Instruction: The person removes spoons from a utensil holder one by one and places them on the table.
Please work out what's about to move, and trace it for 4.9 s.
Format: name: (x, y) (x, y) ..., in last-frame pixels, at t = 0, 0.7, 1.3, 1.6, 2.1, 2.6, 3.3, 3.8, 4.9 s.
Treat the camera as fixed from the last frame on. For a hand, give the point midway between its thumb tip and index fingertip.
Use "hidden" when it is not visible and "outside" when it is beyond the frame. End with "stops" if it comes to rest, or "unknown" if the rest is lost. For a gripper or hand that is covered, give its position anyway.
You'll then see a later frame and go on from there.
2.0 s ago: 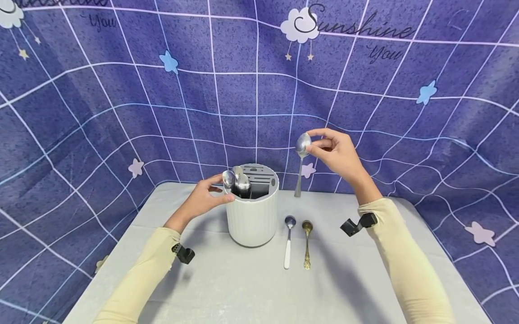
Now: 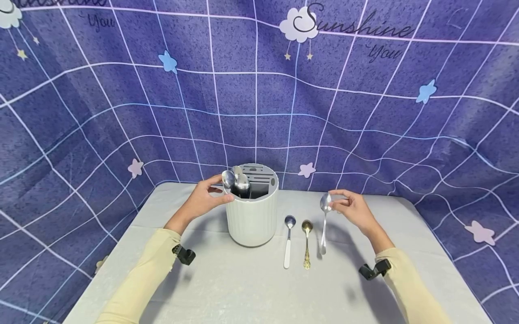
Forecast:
small silver spoon: (325, 221) (326, 231) (324, 235) (324, 237) (323, 240) (325, 242) (325, 261) stops
right hand: (324, 199) (324, 208) (321, 211) (320, 214) (319, 218) (322, 221) (328, 220) (321, 202) (265, 169)

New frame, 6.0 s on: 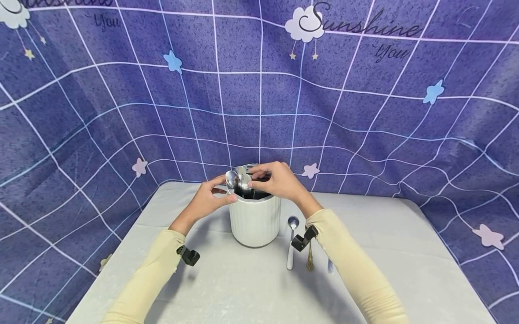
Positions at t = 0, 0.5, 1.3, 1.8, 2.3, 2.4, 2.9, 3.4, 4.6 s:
silver spoon: (245, 185) (245, 186) (246, 188) (248, 187) (250, 183) (250, 182) (250, 175) (255, 164) (301, 166)
right hand: (243, 179) (241, 181) (243, 185) (246, 180) (247, 171) (247, 169) (249, 157) (253, 142) (302, 144)

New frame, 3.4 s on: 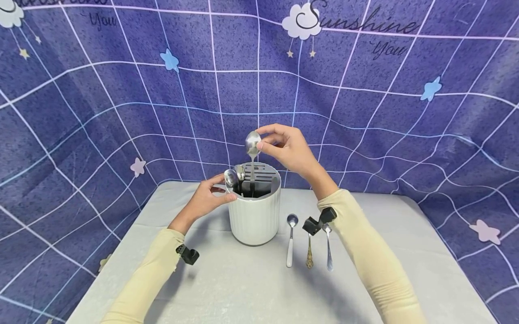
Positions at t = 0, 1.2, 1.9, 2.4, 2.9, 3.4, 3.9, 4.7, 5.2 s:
silver spoon: (253, 163) (300, 164) (327, 179) (339, 190) (346, 203) (349, 217) (351, 226) (350, 233) (348, 236)
right hand: (251, 141) (300, 142) (326, 159) (339, 170) (345, 182) (347, 193) (349, 203) (346, 210) (345, 213)

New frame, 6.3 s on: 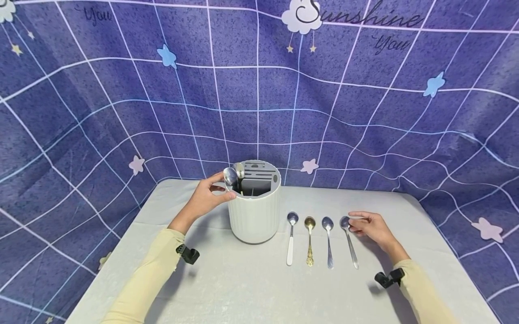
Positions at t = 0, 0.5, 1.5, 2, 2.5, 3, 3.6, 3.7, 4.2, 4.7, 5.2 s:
silver spoon: (349, 239) (347, 224) stops
right hand: (345, 218) (350, 217) (318, 179) (285, 167) (258, 159) (238, 162) (236, 166) (235, 167) (234, 169) (238, 168) (239, 165)

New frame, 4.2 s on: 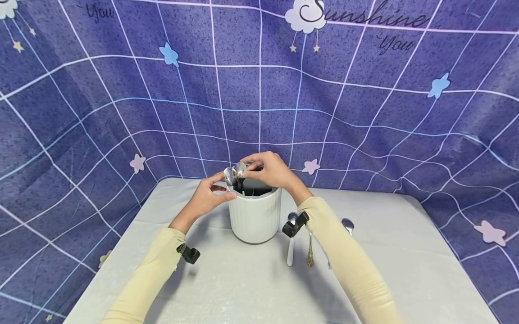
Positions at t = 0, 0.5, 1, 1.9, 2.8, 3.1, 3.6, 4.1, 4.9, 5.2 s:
spoon with pale yellow handle: (242, 177) (244, 178) (244, 178) (248, 173) (247, 160) (254, 151) (270, 144) (300, 148) (325, 166) (334, 174)
right hand: (236, 168) (239, 168) (241, 165) (243, 154) (245, 135) (252, 129) (270, 119) (302, 122) (327, 142) (336, 150)

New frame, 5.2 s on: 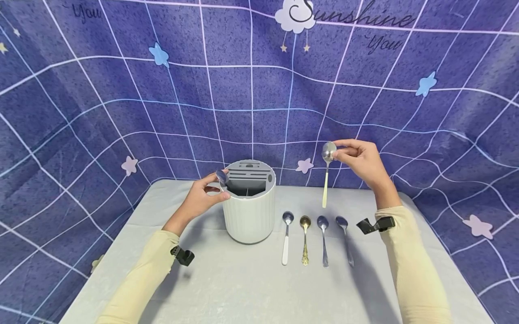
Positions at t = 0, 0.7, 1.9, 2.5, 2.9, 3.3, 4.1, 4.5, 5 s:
spoon with pale yellow handle: (327, 173) (345, 190) (367, 223) (367, 229) (366, 233) (364, 236) (363, 240) stops
right hand: (328, 149) (345, 166) (363, 196) (364, 205) (361, 209) (357, 211) (354, 215) (358, 217) (364, 220)

